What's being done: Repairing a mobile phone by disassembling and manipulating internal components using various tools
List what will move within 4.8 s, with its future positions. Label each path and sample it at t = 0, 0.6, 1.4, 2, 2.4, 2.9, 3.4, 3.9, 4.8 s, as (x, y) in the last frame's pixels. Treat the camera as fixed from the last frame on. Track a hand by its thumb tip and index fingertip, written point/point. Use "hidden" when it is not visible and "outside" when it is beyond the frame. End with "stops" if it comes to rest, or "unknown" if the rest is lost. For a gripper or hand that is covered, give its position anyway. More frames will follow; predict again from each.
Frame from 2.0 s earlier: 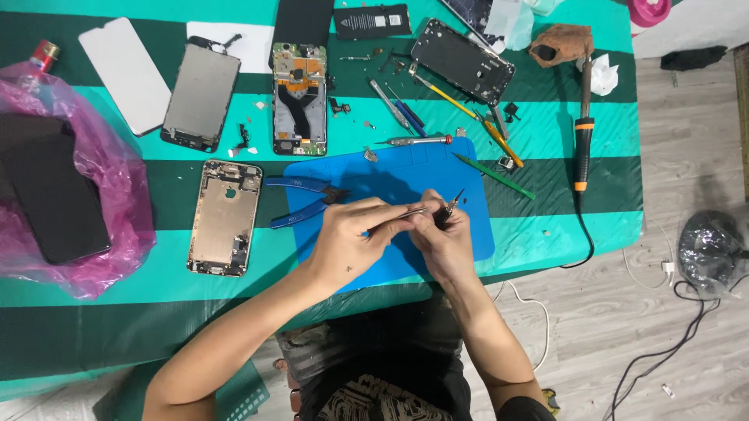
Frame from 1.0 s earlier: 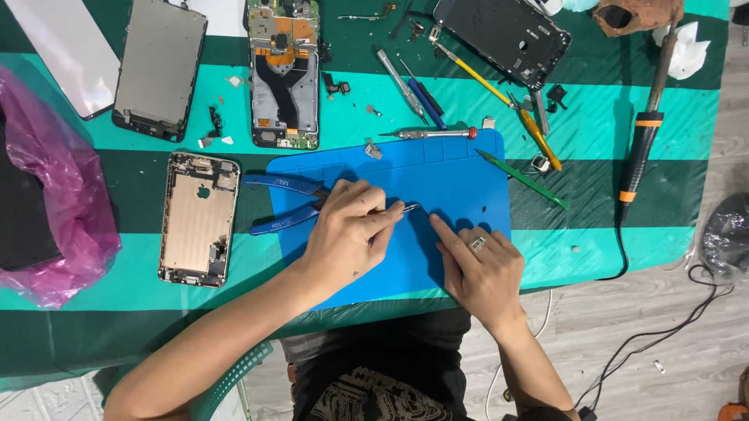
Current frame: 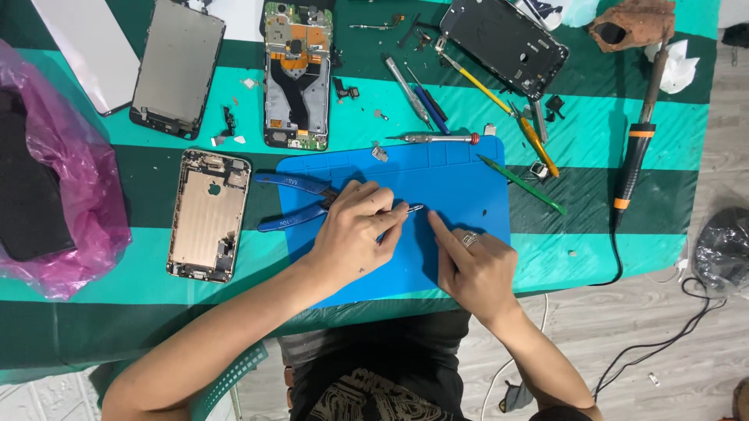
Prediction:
metal tweezers: (403, 210) (402, 210) (397, 216) (393, 216) (383, 226) (417, 208) hidden hidden (396, 224)
black and silver precision screwdriver: hidden (482, 224) (500, 213) (478, 210) stops
left hand: (397, 207)/(405, 212) (395, 207)/(405, 212) (396, 214)/(398, 218) (391, 221)/(391, 224) (363, 244)/(353, 224) (413, 211)/(406, 204) (392, 202)/(387, 193) (363, 202)/(360, 188) (405, 226)/(404, 220)
right hand: (447, 234)/(427, 215) (482, 225)/(477, 207) (522, 211)/(518, 196) (460, 207)/(467, 201) (368, 231)/(371, 216) (59, 266)/(1, 250) (47, 136)/outside (88, 127)/outside (462, 230)/(486, 212)

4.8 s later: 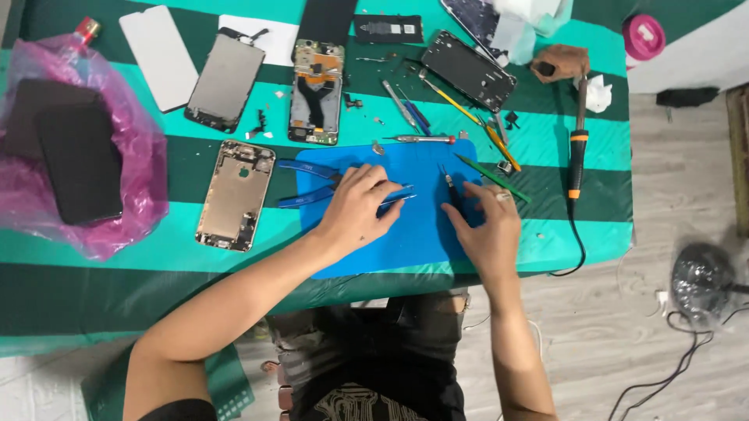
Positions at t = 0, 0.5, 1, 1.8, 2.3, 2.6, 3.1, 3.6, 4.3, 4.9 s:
blue-handled cutting pliers: (314, 182) (314, 182) (314, 182) (314, 182) (314, 182) (314, 182) (314, 182) (314, 182) (330, 185) (417, 217)
metal tweezers: (392, 198) (396, 190) (394, 187) (398, 185) (400, 184) (400, 184) (400, 186) (399, 186) (373, 198) (373, 198)
left hand: (399, 199)/(398, 193) (396, 189)/(396, 184) (394, 188)/(394, 182) (395, 182)/(399, 178) (396, 178)/(401, 183) (395, 178)/(400, 181) (395, 181)/(400, 182) (393, 185)/(399, 185) (345, 201)/(345, 170) (433, 223)/(413, 193)
right hand: (446, 204)/(464, 185) (460, 192)/(458, 184) (446, 192)/(438, 184) (443, 190)/(436, 181) (443, 190)/(436, 181) (443, 190)/(436, 181) (444, 190)/(436, 181) (446, 190)/(438, 181) (464, 189)/(458, 178) (405, 262)/(428, 204)

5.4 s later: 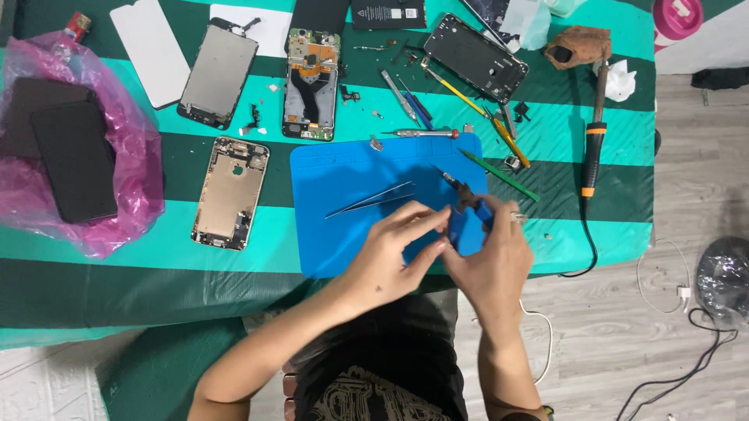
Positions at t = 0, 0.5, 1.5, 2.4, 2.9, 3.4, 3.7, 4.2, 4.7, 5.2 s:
blue-handled cutting pliers: (466, 213) (442, 210) (429, 205) (445, 152) (429, 158) (431, 140) (431, 154) (439, 153) (414, 145) (412, 150)
metal tweezers: (370, 200) (367, 187) (364, 186) (364, 177) stops
tiny phone component: hidden hidden hidden (409, 133) (394, 142) (390, 152) (399, 168) (404, 165) (387, 143) (384, 137)
left hand: (439, 239)/(447, 213) (364, 194)/(361, 193) (357, 192)/(355, 188) (409, 149)/(411, 119) (390, 141)/(395, 133) (396, 154)/(394, 151) (407, 172)/(399, 164) (411, 164)/(401, 161) (390, 137)/(382, 136) (387, 133)/(382, 133)
right hand: (447, 242)/(482, 198) (426, 212)/(445, 190) (415, 203)/(440, 188) (447, 128)/(399, 152) (424, 140)/(388, 168) (411, 150)/(408, 123) (402, 167)/(410, 131) (406, 166)/(413, 143) (418, 147)/(391, 147) (405, 153)/(389, 142)

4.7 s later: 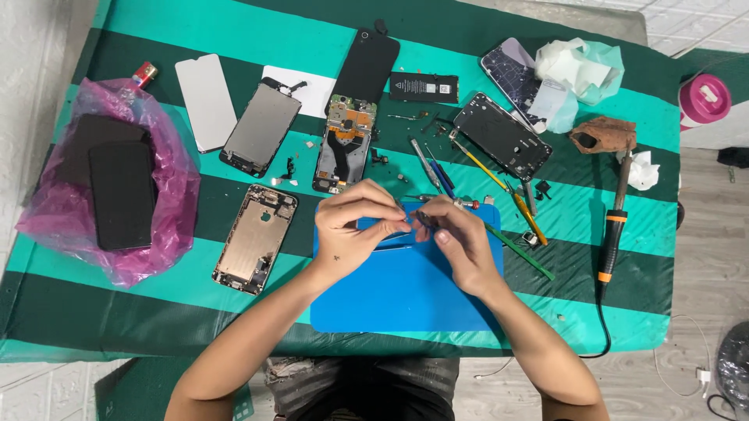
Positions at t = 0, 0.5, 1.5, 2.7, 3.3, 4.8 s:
blue-handled cutting pliers: (435, 225) (434, 230) (436, 230) (434, 239) (434, 239) (455, 283)
left hand: (414, 220)/(407, 219) (412, 216)/(408, 217) (412, 218)/(410, 220) (401, 220)/(401, 232) (400, 220)/(399, 232) (382, 221)/(385, 225)
right hand: (440, 228)/(414, 221) (427, 233)/(412, 218) (429, 236)/(414, 221) (417, 252)/(423, 218) (415, 251)/(423, 218) (441, 289)/(456, 276)

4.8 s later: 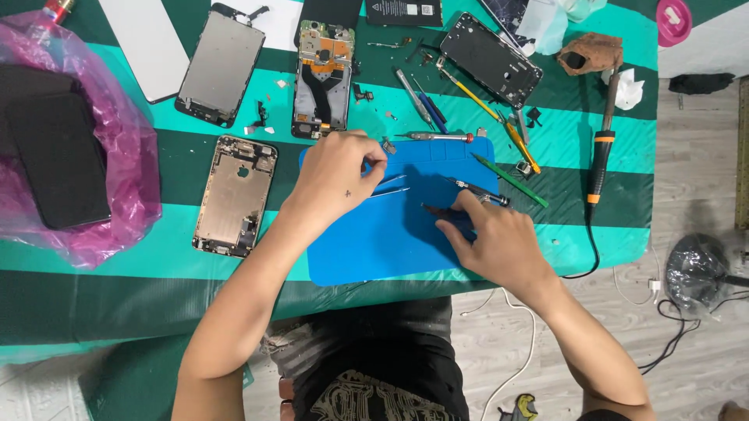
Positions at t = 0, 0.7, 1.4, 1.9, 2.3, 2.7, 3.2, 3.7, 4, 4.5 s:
blue-handled cutting pliers: (456, 220) (454, 199) (440, 181) (438, 194) (434, 191) (436, 200) (436, 199) (435, 193) (431, 189) (429, 180)
tiny phone component: hidden (418, 172) (402, 165) (405, 180) (400, 179) (399, 187) (397, 186) (399, 177) (398, 173) (396, 155)
left hand: (376, 163)/(380, 167) (410, 170)/(420, 171) (401, 152)/(393, 168) (410, 170)/(396, 183) (406, 173)/(389, 178) (406, 183)/(389, 189) (403, 184)/(388, 187) (396, 163)/(390, 177) (354, 139)/(383, 168) (398, 151)/(394, 156)
right hand: (442, 227)/(456, 214) (452, 178)/(438, 193) (432, 168)/(432, 181) (433, 182)/(426, 199) (429, 179)/(423, 196) (429, 186)/(422, 201) (428, 182)/(425, 202) (427, 176)/(424, 197) (415, 171)/(413, 190) (427, 163)/(413, 183)

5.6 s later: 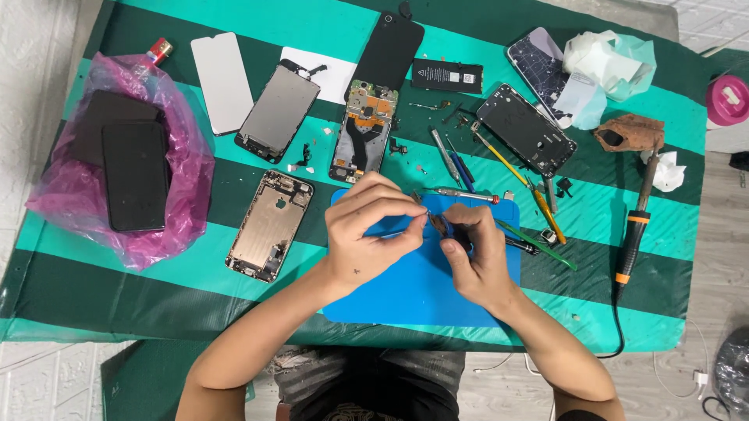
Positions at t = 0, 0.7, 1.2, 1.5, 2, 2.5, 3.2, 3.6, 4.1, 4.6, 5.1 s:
blue-handled cutting pliers: (454, 234) (451, 231) (455, 232) (456, 234) (456, 232) (458, 228) (462, 225) (468, 274) (461, 275) (458, 277) (464, 281)
metal tweezers: (386, 234) (386, 234) (386, 234) (386, 234) (386, 234) (386, 234) (386, 234) (386, 234) (402, 251) hidden hidden
left hand: (424, 208)/(426, 215) (419, 205)/(426, 210) (421, 207)/(427, 213) (423, 210)/(426, 221) (420, 209)/(426, 219) (417, 205)/(425, 207) (387, 182)/(402, 175) (401, 234)/(410, 233) (400, 254)/(407, 243) (423, 265)/(423, 263) (421, 265)/(424, 263)
right hand: (449, 235)/(446, 222) (444, 232)/(441, 218) (437, 235)/(448, 216) (439, 241)/(453, 219) (439, 239)/(452, 217) (441, 236)/(454, 213) (443, 231)/(454, 212) (457, 277)/(463, 265) (452, 278)/(461, 262) (449, 284)/(461, 265) (456, 287)/(472, 268)

